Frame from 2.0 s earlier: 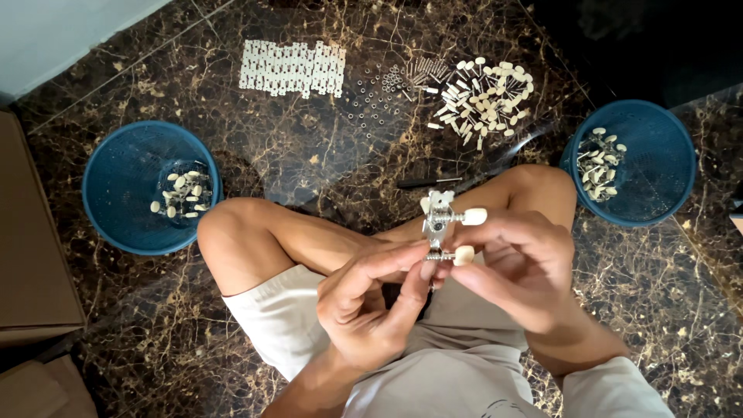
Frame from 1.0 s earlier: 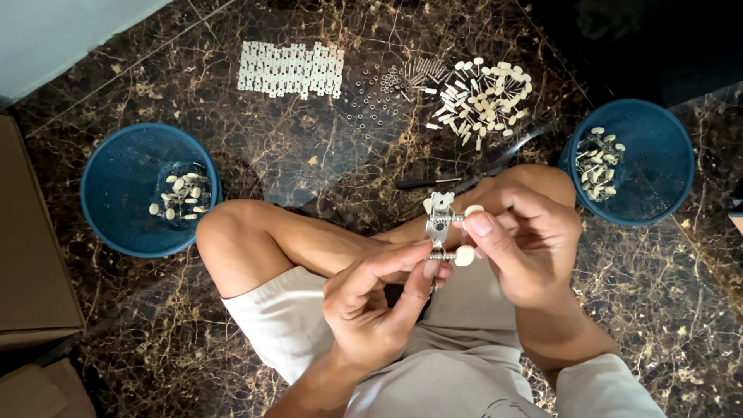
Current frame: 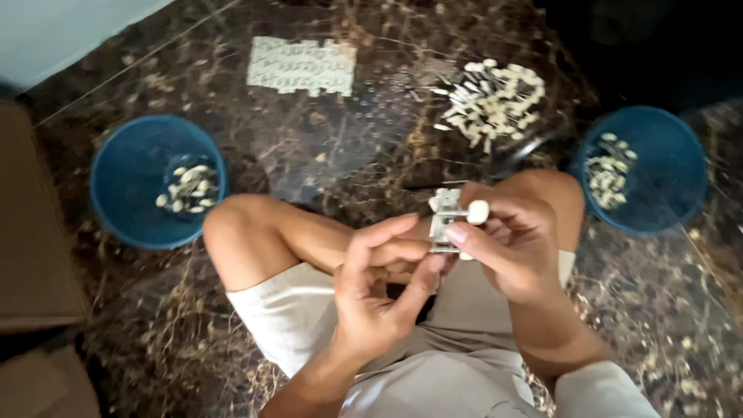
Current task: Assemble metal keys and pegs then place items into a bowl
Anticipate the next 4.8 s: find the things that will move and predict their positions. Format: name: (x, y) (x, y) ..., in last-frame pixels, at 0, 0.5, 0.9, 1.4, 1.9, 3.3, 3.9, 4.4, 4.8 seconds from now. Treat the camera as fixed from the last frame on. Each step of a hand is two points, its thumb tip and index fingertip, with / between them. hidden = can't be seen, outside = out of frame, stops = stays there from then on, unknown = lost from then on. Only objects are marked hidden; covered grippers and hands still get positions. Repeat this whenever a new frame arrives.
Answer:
metal tuner plate with two cream keys: (442, 235) (424, 236) (418, 240) (417, 239) (427, 240) (421, 246) (420, 246) (419, 242) (428, 240)
assembled tuner with three cream keys: hidden hidden (181, 175) (253, 188) (384, 250) (390, 252) (390, 251) (390, 249) (130, 136)
left hand: (435, 265)/(408, 220) (160, 173)/(155, 170) (175, 169)/(173, 171) (218, 177)/(226, 181) (359, 246)/(362, 232) (364, 250)/(360, 234) (365, 247)/(361, 231) (357, 243)/(355, 229) (132, 148)/(134, 150)
right hand: (450, 227)/(458, 235) (436, 222)/(439, 228) (427, 226)/(429, 232) (425, 224)/(429, 225) (435, 224)/(444, 234) (427, 244)/(440, 249) (424, 241)/(442, 252) (424, 237)/(442, 249) (436, 225)/(446, 240)

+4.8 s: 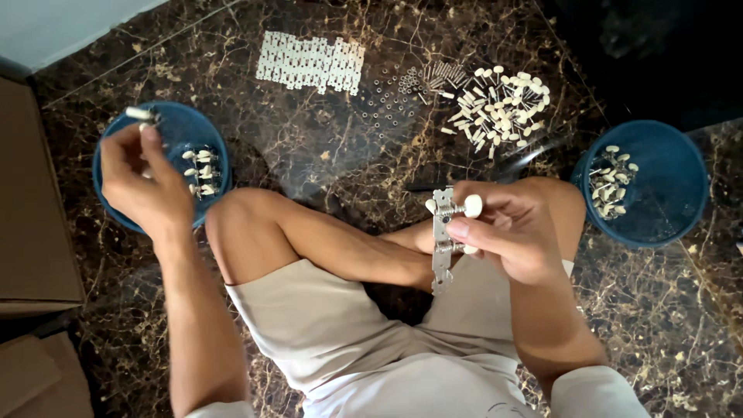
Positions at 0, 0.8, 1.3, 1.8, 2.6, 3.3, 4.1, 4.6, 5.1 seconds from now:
metal tuner plate with two cream keys: (442, 239) (422, 225) (407, 231) (387, 223) (385, 223) (387, 242) (399, 240) (406, 232) (408, 227)
white plastic peg post: (447, 130) (447, 130) (447, 130) (444, 131) (434, 148) (416, 238) (416, 237) hidden hidden
left hand: (149, 133)/(150, 135) (280, 185)/(291, 180) (408, 246)/(405, 233) (384, 238)/(388, 227) (381, 242)/(378, 223) (390, 255)/(395, 240) (398, 251)/(397, 237) (405, 254)/(395, 241) (401, 243)/(394, 219)
right hand: (451, 224)/(461, 240) (427, 216)/(439, 217) (415, 212)/(421, 213) (443, 137)/(445, 130) (440, 152)/(437, 148) (427, 245)/(430, 232) (424, 240)/(425, 227) (418, 250)/(421, 229) (415, 243)/(421, 215)

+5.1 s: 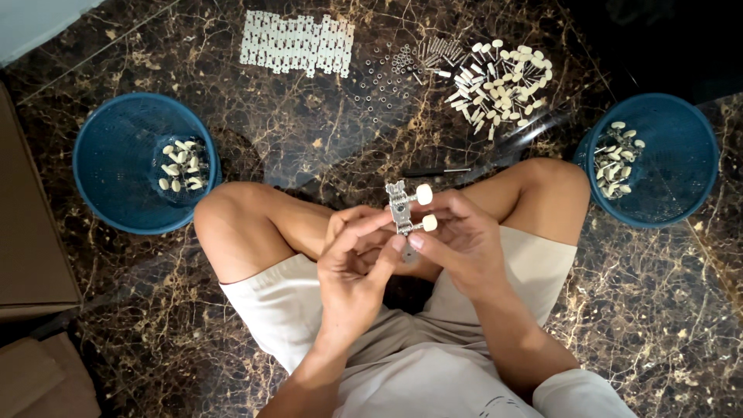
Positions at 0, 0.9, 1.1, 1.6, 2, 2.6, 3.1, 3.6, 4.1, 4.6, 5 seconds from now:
metal tuner plate with two cream keys: (403, 221) (399, 212) (399, 213) (394, 215) (370, 215) (356, 223) (355, 224) (370, 221) (373, 222) (377, 218) (379, 217)
small metal gear: hidden hidden hidden hidden hidden hidden hidden (414, 161) (420, 189) (406, 230) (399, 237)
left hand: (396, 239)/(388, 214) (395, 228)/(391, 209) (397, 227)/(392, 210) (390, 228)/(387, 214) (364, 227)/(360, 213) (352, 239)/(350, 222) (351, 239)/(349, 223) (363, 237)/(361, 219) (367, 238)/(364, 221) (375, 236)/(370, 216) (375, 234)/(371, 216)
right hand: (411, 238)/(416, 207) (405, 228)/(414, 196) (407, 226)/(414, 195) (403, 227)/(405, 199) (406, 158)/(407, 148) (376, 126)/(377, 124) (383, 128)/(387, 115) (417, 164)/(428, 149) (423, 196)/(439, 177) (404, 240)/(419, 229) (398, 243)/(409, 228)

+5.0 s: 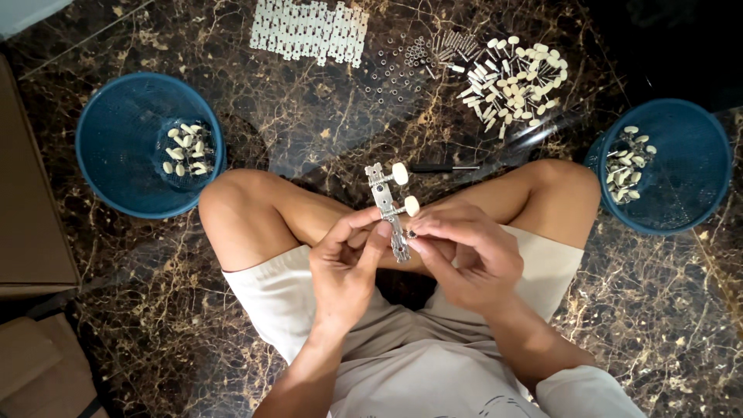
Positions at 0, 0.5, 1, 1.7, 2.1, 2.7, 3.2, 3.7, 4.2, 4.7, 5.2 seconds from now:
metal tuner plate with two cream keys: (388, 212) (393, 211) (401, 213) (411, 227) (395, 223) (418, 224) (433, 241) (441, 240) (438, 224) stops
small metal gear: (411, 235) (410, 222) (412, 222) (419, 231) (400, 244) (422, 246) (458, 255) (460, 251) (449, 234) (450, 234) (445, 235)
left hand: (383, 230)/(379, 211) (396, 235)/(390, 213) (388, 230)/(383, 208) (390, 237)/(396, 222) (371, 231)/(389, 211) (406, 247)/(418, 232) (422, 265)/(428, 248) (428, 270)/(437, 245) (423, 251)/(430, 222) stops
right hand: (409, 241)/(423, 226) (407, 228)/(424, 221) (407, 226)/(426, 228) (414, 237)/(438, 238) (400, 258)/(399, 260) (433, 283)/(432, 271) (469, 264)/(503, 268) (469, 276)/(511, 269) (461, 264)/(475, 254) (460, 246)/(500, 250) (447, 245)/(469, 240)

